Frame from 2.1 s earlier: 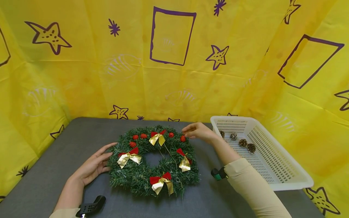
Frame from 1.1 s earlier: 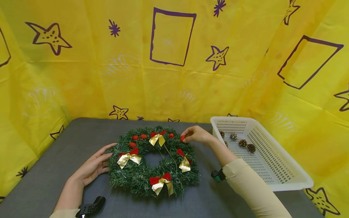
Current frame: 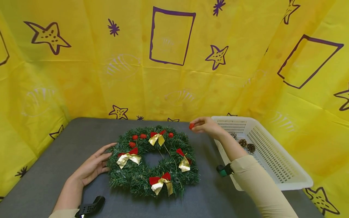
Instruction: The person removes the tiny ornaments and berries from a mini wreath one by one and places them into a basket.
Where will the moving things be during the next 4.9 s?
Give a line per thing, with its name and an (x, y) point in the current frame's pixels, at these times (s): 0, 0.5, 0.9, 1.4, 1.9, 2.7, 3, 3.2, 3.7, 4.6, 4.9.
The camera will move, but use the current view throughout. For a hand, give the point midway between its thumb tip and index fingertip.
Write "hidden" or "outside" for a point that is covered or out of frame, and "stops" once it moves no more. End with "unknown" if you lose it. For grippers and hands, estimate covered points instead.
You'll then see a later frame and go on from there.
small red berry ornament: (191, 126) (206, 117) (216, 113) (226, 119) (234, 126) (228, 137) stops
right hand: (190, 127) (204, 117) (215, 114) (225, 120) (232, 126) (239, 129) (239, 130) (239, 129) (239, 127) (232, 116) (225, 112)

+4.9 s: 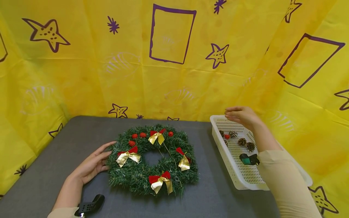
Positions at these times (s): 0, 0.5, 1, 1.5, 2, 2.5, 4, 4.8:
small red berry ornament: (171, 134) (171, 134) (171, 134) (171, 134) (171, 134) (170, 133) (174, 128) (184, 117)
right hand: (226, 112) (209, 113) (192, 120) (179, 126) (171, 130) (169, 133) (172, 127) (183, 116)

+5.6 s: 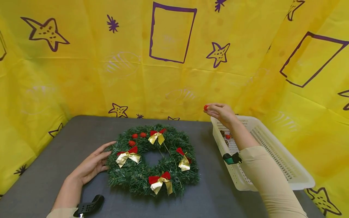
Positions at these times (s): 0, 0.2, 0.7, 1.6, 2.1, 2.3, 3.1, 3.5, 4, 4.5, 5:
small red berry ornament: (206, 108) (212, 107) (221, 110) (234, 122) (237, 127) (238, 128) (239, 147) stops
right hand: (205, 106) (211, 106) (222, 109) (234, 121) (236, 126) (236, 128) (238, 124) (235, 122) (232, 117) (224, 113) (216, 111)

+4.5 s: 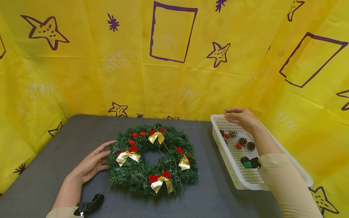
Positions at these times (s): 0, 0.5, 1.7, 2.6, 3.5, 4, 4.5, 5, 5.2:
small red berry ornament: (143, 134) (143, 134) (143, 134) (143, 134) (143, 134) (142, 134) (143, 132) (145, 124) (150, 120)
right hand: (224, 112) (216, 110) (173, 110) (144, 120) (138, 134) (138, 136) (139, 132) (142, 123) (146, 118)

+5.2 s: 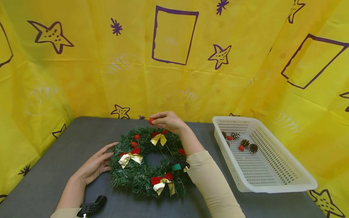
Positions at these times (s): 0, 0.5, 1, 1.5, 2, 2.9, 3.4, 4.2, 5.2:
small red berry ornament: (152, 121) (167, 119) (184, 120) (201, 120) (210, 121) (242, 122) (254, 129) hidden hidden
right hand: (149, 120) (164, 118) (182, 118) (199, 119) (208, 119) (239, 121) (254, 129) (255, 134) (234, 122)

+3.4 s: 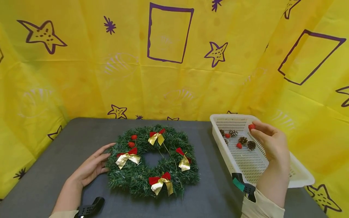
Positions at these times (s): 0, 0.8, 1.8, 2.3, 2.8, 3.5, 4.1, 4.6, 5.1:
right hand: (251, 127) (252, 132) (231, 120) (206, 114) (179, 115) (153, 119) (140, 124) (133, 130) (130, 135)

